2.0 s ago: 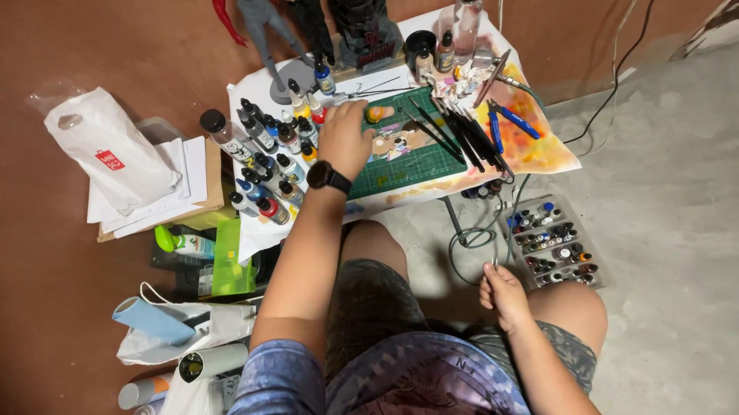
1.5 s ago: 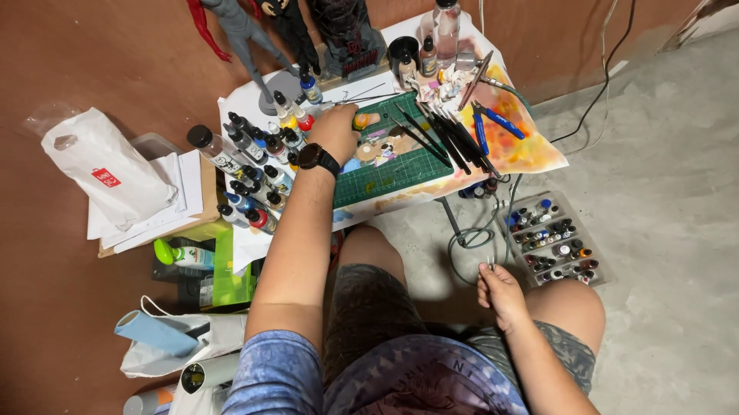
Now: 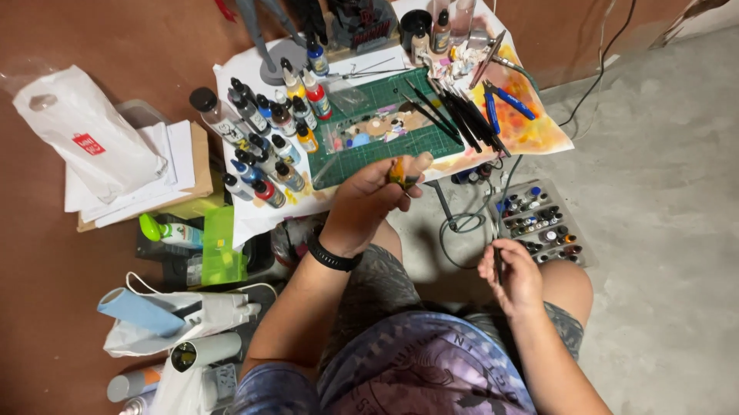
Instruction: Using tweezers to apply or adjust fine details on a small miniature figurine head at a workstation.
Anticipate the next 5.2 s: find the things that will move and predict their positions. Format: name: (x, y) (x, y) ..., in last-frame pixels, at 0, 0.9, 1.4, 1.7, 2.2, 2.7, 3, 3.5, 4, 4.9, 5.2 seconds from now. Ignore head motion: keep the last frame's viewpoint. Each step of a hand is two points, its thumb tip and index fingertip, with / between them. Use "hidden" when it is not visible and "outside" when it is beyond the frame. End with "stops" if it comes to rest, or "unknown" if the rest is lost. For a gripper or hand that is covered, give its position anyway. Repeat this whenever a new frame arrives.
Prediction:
small painted figurine head: (405, 171) (460, 267) (467, 270) (468, 255) (462, 255) (462, 255) (449, 249) (454, 262) (479, 257) stops
black tweezers with silver tips: (498, 261) (543, 286) (527, 293) (515, 284) (512, 299) (511, 300) (548, 317) (553, 311) (559, 293) stops
left hand: (400, 189)/(408, 162) (442, 276)/(459, 247) (454, 281)/(465, 247) (466, 284)/(461, 225) (470, 284)/(463, 217) (468, 278)/(464, 217) (456, 273)/(453, 214) (456, 290)/(466, 233) (483, 287)/(489, 224) stops
right hand: (503, 252)/(496, 243) (492, 286)/(522, 260) (477, 288)/(510, 267) (472, 276)/(507, 257) (463, 279)/(492, 275) (463, 279)/(487, 278) (543, 311)/(537, 281) (554, 315)/(552, 293) (557, 301)/(560, 275) (546, 293)/(570, 292) (547, 290)/(572, 287)

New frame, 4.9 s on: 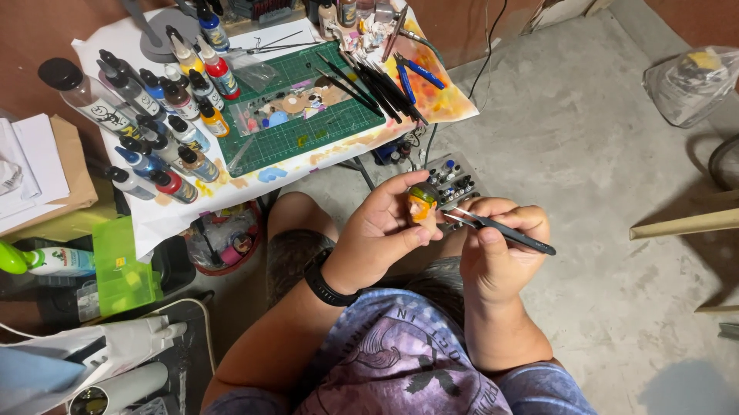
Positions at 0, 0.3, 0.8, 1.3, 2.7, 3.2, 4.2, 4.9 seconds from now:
right hand: (486, 229)/(505, 224) (487, 225)/(506, 220) (477, 229)/(503, 230) (474, 227)/(498, 232) (473, 225)/(496, 229) (469, 225)/(493, 230) stops

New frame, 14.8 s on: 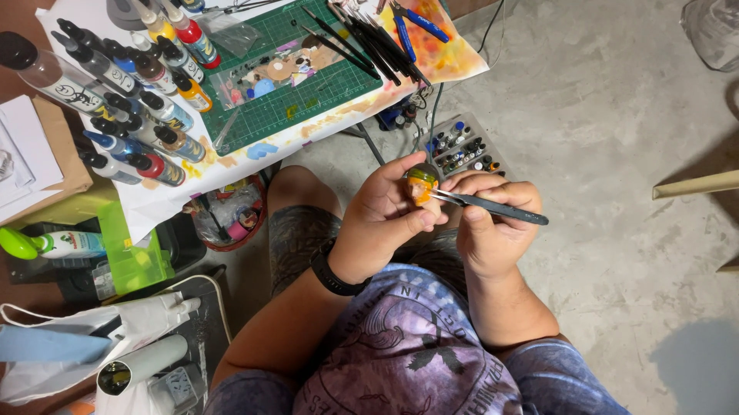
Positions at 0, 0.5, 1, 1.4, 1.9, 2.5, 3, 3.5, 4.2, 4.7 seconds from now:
black tweezers with silver tips: (491, 207) (488, 207) (491, 200) (492, 209) (490, 207) (486, 203) (485, 201) (482, 193) (544, 199) (473, 209)
left hand: (435, 218)/(422, 154) (435, 216)/(421, 155) (435, 219)/(426, 155) (434, 222)/(425, 157) (433, 221)/(426, 158) (433, 220)/(428, 158) (433, 223)/(425, 159) (426, 216)/(411, 154) (418, 200)/(402, 146) (420, 200)/(411, 155)
right hand: (466, 207)/(488, 198) (464, 208)/(486, 199) (474, 204)/(493, 195) (466, 207)/(488, 200) (466, 205)/(487, 198) (465, 204)/(484, 196) (467, 204)/(483, 195) (469, 198)/(477, 188) (526, 186)/(503, 187) (432, 198)/(439, 188)

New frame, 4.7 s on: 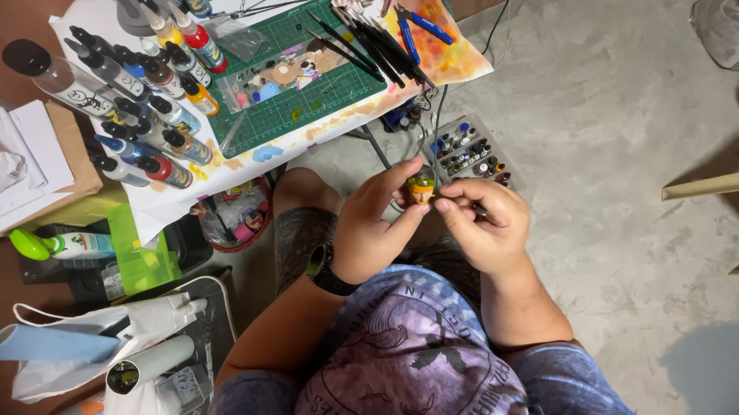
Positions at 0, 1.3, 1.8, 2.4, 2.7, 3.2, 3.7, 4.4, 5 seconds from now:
black tweezers with silver tips: (478, 210) (469, 220) (470, 222) (473, 209) (474, 213) (516, 204) (485, 190) (481, 188) (477, 183)
left hand: (425, 201)/(416, 156) (424, 215)/(424, 163) (424, 213)/(417, 156) (418, 208)/(407, 151) (420, 211)/(407, 151) (423, 214)/(411, 150) (425, 217)/(415, 153) stops
right hand: (438, 199)/(444, 189) (434, 205)/(443, 215) (435, 208)/(444, 215) (439, 201)/(446, 205) (436, 200)/(440, 204) (549, 196)/(506, 196) (493, 191)/(491, 180) (486, 190)/(488, 176) (480, 183)/(479, 173)

